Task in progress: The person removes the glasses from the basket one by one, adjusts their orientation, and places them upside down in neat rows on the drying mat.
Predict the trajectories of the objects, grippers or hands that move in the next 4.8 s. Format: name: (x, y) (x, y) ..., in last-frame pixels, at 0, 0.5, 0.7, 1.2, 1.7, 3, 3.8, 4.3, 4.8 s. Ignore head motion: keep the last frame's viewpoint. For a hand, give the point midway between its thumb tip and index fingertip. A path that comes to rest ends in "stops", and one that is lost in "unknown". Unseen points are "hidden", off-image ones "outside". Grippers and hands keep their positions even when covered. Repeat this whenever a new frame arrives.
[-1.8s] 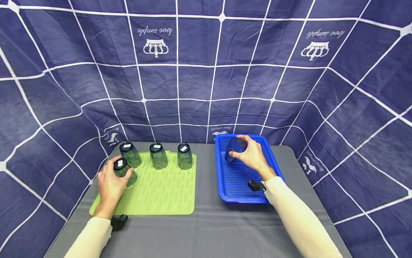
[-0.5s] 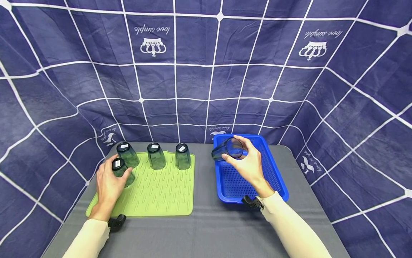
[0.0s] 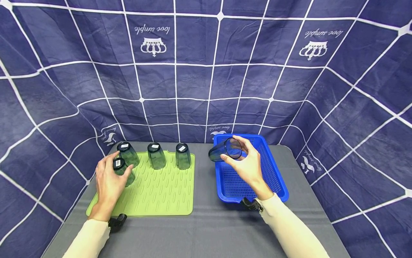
dark green translucent glass: (225, 150) (223, 153) (222, 154) (217, 157) (212, 160) (208, 164) (205, 167) (204, 167) (202, 167)
left hand: (119, 161) (126, 156) (129, 155) (140, 157) (155, 157) (187, 161) (199, 165) (197, 166) (195, 167)
right hand: (225, 147) (224, 150) (223, 151) (220, 154) (218, 157) (220, 162) (218, 164) (216, 164) (214, 165)

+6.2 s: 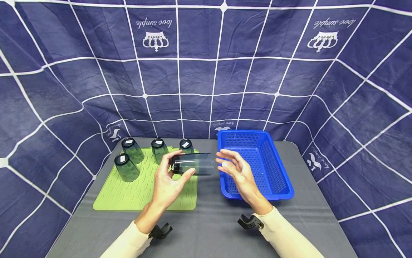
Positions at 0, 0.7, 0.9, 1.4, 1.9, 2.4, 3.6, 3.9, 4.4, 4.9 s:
dark green translucent glass: (192, 164) (185, 165) (182, 165) (178, 165) (173, 165) (167, 165) (159, 168) (158, 169) stops
left hand: (184, 162) (177, 163) (175, 163) (170, 163) (165, 163) (159, 162) (153, 162) stops
right hand: (220, 159) (222, 161) (223, 161) (224, 163) (225, 164) (226, 166) (231, 170) (232, 171) (234, 170) (237, 171)

